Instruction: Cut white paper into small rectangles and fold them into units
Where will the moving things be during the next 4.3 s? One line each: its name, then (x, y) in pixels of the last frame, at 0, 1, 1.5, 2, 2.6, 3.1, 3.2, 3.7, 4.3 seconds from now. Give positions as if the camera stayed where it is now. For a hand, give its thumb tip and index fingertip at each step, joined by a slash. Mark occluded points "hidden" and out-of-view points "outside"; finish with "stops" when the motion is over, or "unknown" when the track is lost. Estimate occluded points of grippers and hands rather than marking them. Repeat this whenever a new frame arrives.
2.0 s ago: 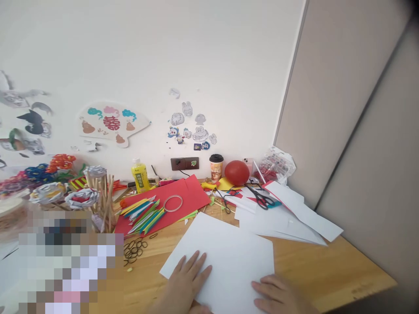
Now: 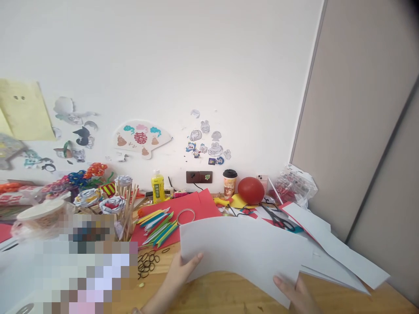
white paper sheet: (241, 248) (242, 240) (240, 240) (235, 255) (249, 269) (239, 254) (236, 265) (241, 277) (240, 280)
left hand: (204, 250)/(203, 245) (206, 253)/(209, 254) (203, 250)/(206, 251) (196, 249)/(198, 250) (199, 267)/(205, 260) (200, 264)/(215, 249) (207, 263)/(216, 250) (220, 292)/(232, 278) (218, 305)/(227, 282)
right hand: (276, 270)/(273, 259) (268, 274)/(264, 267) unknown

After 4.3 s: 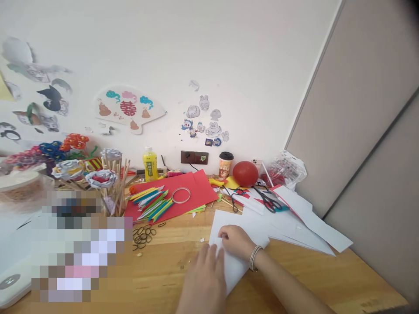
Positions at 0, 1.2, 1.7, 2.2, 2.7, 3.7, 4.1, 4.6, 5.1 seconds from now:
white paper sheet: (232, 249) (229, 250) (229, 252) (228, 255) stops
left hand: (214, 269)/(223, 250) outside/(236, 273) outside/(231, 277) outside/(224, 295) outside/(224, 296) outside/(219, 292) outside/(220, 292) outside/(221, 291) outside/(220, 289)
right hand: (228, 239)/(219, 240) (217, 232)/(217, 232) stops

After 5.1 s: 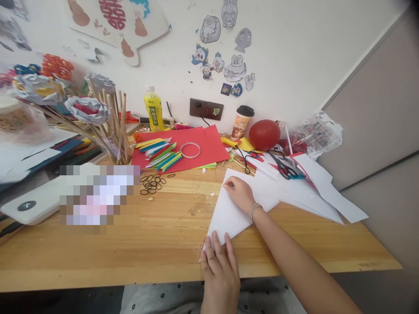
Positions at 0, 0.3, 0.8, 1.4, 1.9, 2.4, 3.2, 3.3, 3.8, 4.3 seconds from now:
white paper sheet: (234, 210) (234, 209) (233, 209) (237, 205) (237, 201) (237, 204) (250, 199) (249, 197) (243, 197) (240, 196)
left hand: (233, 257)/(227, 235) (231, 253)/(228, 238) (238, 250)/(231, 231) (251, 280)/(232, 231) (254, 284)/(231, 231) (242, 284)/(229, 234) (252, 254)/(268, 229) (248, 259)/(262, 225) (238, 266)/(254, 232) (191, 264)/(216, 238)
right hand: (227, 186)/(226, 187) (227, 186)/(226, 187) (226, 184)/(224, 186) (225, 198)/(221, 194) (283, 173)/(278, 170) (222, 196)/(226, 183) (222, 193)/(225, 185) (223, 192)/(225, 184) (257, 183)/(258, 176) (262, 186)/(260, 182)

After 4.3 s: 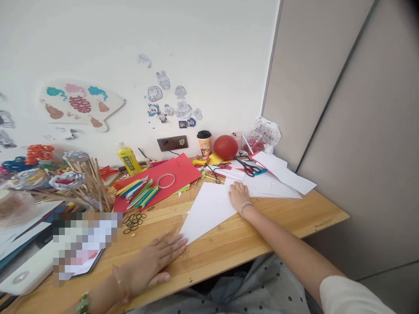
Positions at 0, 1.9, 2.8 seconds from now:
left hand: (170, 277)/(188, 248) (170, 240)/(171, 221) (216, 238)/(213, 216)
right hand: (231, 191)/(230, 188) (232, 223)/(224, 216) (224, 226)/(218, 217)

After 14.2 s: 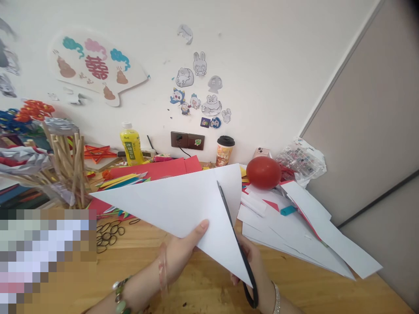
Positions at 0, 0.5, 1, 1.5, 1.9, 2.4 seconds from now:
white paper sheet: (189, 209) (195, 215) (200, 220) (206, 225) (208, 225) (148, 184)
black scissors: hidden (242, 236) (242, 236) (242, 226) (243, 224) (256, 204)

